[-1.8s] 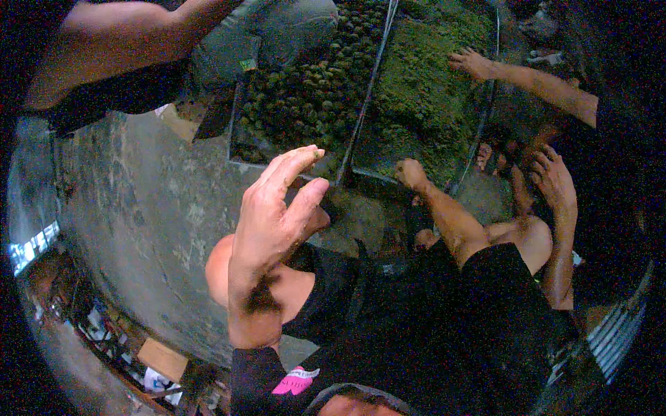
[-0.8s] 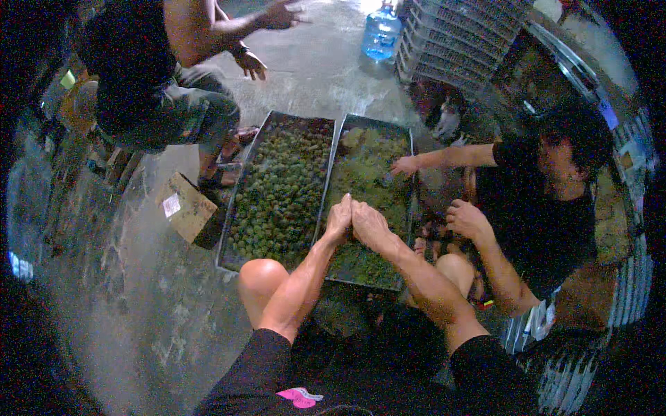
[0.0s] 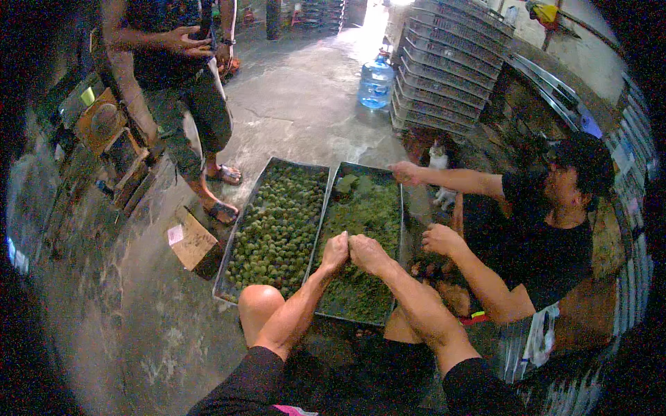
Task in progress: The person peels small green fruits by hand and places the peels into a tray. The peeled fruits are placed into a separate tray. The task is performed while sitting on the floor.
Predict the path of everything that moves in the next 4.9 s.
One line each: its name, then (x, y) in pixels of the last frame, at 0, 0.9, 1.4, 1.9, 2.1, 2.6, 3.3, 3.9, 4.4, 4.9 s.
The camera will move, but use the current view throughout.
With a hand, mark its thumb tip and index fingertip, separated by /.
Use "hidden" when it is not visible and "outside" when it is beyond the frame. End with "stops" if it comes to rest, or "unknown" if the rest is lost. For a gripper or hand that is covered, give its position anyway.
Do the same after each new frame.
small green ball: hidden (364, 246) (359, 251) (353, 257) (353, 253) (359, 251) (363, 245) (361, 243) (364, 242) (355, 243)
left hand: (346, 231)/(346, 241) (361, 239)/(356, 250) (355, 250)/(346, 257) (348, 233)/(348, 236) (351, 231)/(354, 242) (356, 231)/(360, 241) (353, 230)/(369, 243) (348, 226)/(356, 235) (359, 230)/(365, 236) (353, 223)/(356, 241)
right hand: (353, 251)/(352, 243) (369, 245)/(378, 244) (366, 250)/(375, 250) (356, 252)/(355, 249) (361, 247)/(363, 245) (376, 225)/(379, 228) (370, 248)/(365, 237) (379, 223)/(377, 214) (382, 218)/(379, 224) (385, 219)/(383, 230)

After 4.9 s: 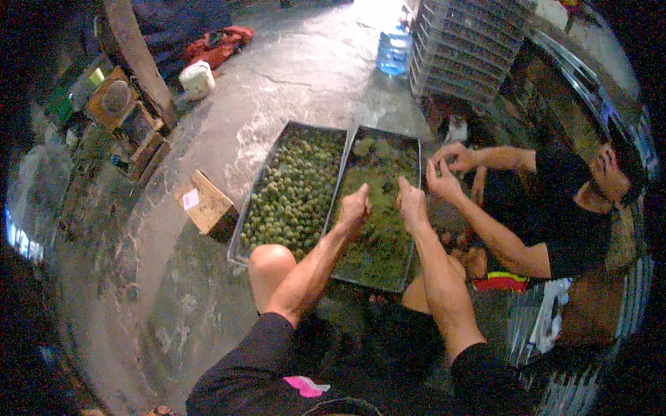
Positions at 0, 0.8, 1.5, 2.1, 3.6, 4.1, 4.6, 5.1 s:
small green ball: (367, 207) (362, 199) (325, 217) hidden hidden hidden hidden hidden
small green ball: (397, 197) (402, 189) (377, 222) hidden hidden hidden hidden hidden
left hand: (366, 186)/(369, 205) (355, 182)/(369, 190) (322, 195)/(326, 211) (274, 213)/(272, 208) (361, 186)/(367, 207) (362, 185)/(359, 203) (371, 205)/(365, 214) (369, 214)/(363, 218)
right hand: (399, 184)/(396, 195) (409, 175)/(400, 180) (373, 208)/(374, 219) (339, 251)/(347, 233) (369, 211)/(365, 198) (375, 193)/(385, 192) (380, 209)/(385, 205) (382, 211)/(387, 209)

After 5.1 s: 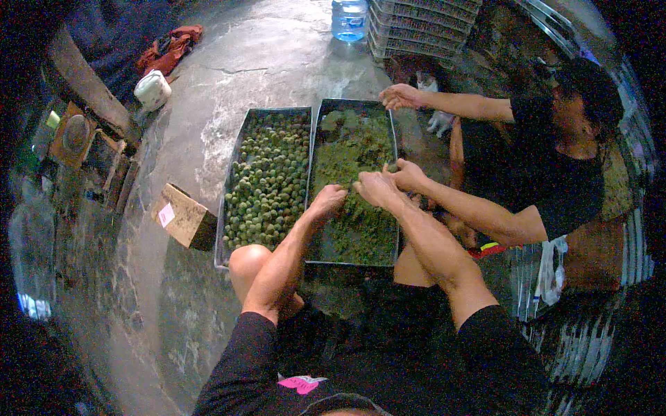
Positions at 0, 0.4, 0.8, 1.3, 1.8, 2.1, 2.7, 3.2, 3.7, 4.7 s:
small green ball: (348, 191) (345, 186) (344, 188) (342, 191) (345, 184) (341, 183) (333, 181) (326, 180) (323, 184) (229, 262)
small green ball: hidden hidden hidden (353, 176) (380, 151) (379, 153) (378, 158) (376, 161) (367, 162) hidden
left hand: (347, 193)/(342, 198) (343, 173)/(347, 183) (347, 176)/(341, 185) (339, 170)/(341, 184) (342, 169)/(348, 180) (333, 158)/(335, 180) (322, 153)/(330, 178) (313, 155)/(327, 173) (307, 158)/(327, 171) (264, 196)/(266, 193)
right hand: (361, 188)/(365, 184) (353, 186)/(353, 180) (348, 181)/(357, 179) (350, 182)/(355, 178) (370, 151)/(369, 157) (363, 155)/(369, 166) (368, 145)/(371, 164) (376, 139)/(371, 155) (364, 143)/(359, 154) (369, 240)/(379, 230)

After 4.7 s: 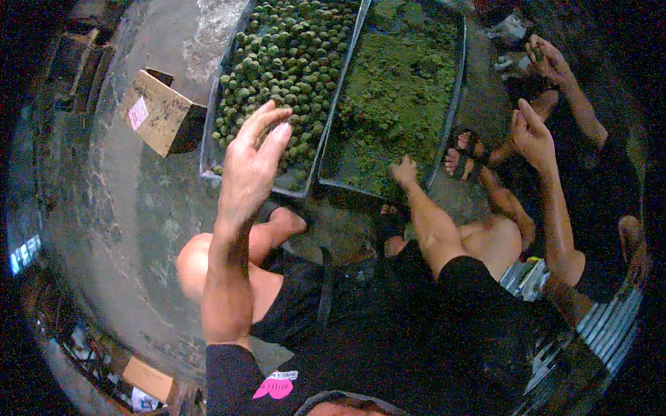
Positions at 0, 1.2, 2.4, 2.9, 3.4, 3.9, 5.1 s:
small green ball: hidden hidden (375, 144) (410, 113) (423, 113) hidden (405, 116)
left hand: (284, 126)/(286, 115) (299, 179)/(297, 156) (346, 127)/(330, 135) (405, 87)/(399, 101) (415, 85)/(413, 108) (414, 96)/(407, 113) (397, 84)/(393, 91)
right hand: (391, 164)/(404, 155) (383, 129)/(394, 116) (374, 146)/(369, 136) (411, 122)/(410, 107) (429, 112)/(426, 103) (431, 106)/(443, 112) (415, 119)/(415, 106)

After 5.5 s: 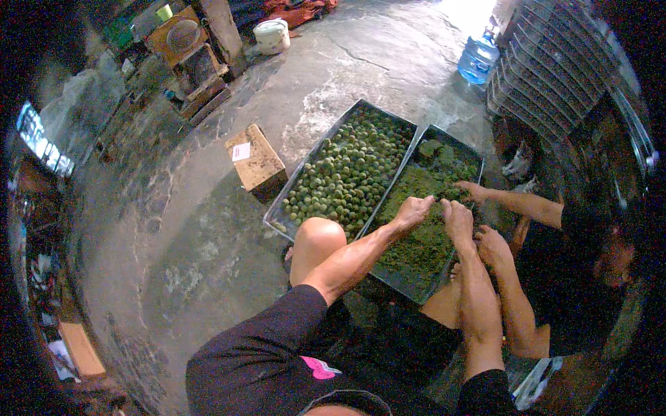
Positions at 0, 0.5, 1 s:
small green ball: (443, 208) (465, 206) (479, 204)
left hand: (432, 198)/(425, 213) (427, 181)/(430, 201) (427, 181)/(437, 193)
right hand: (444, 207)/(449, 206) (473, 188)/(467, 193) (490, 187)/(481, 186)

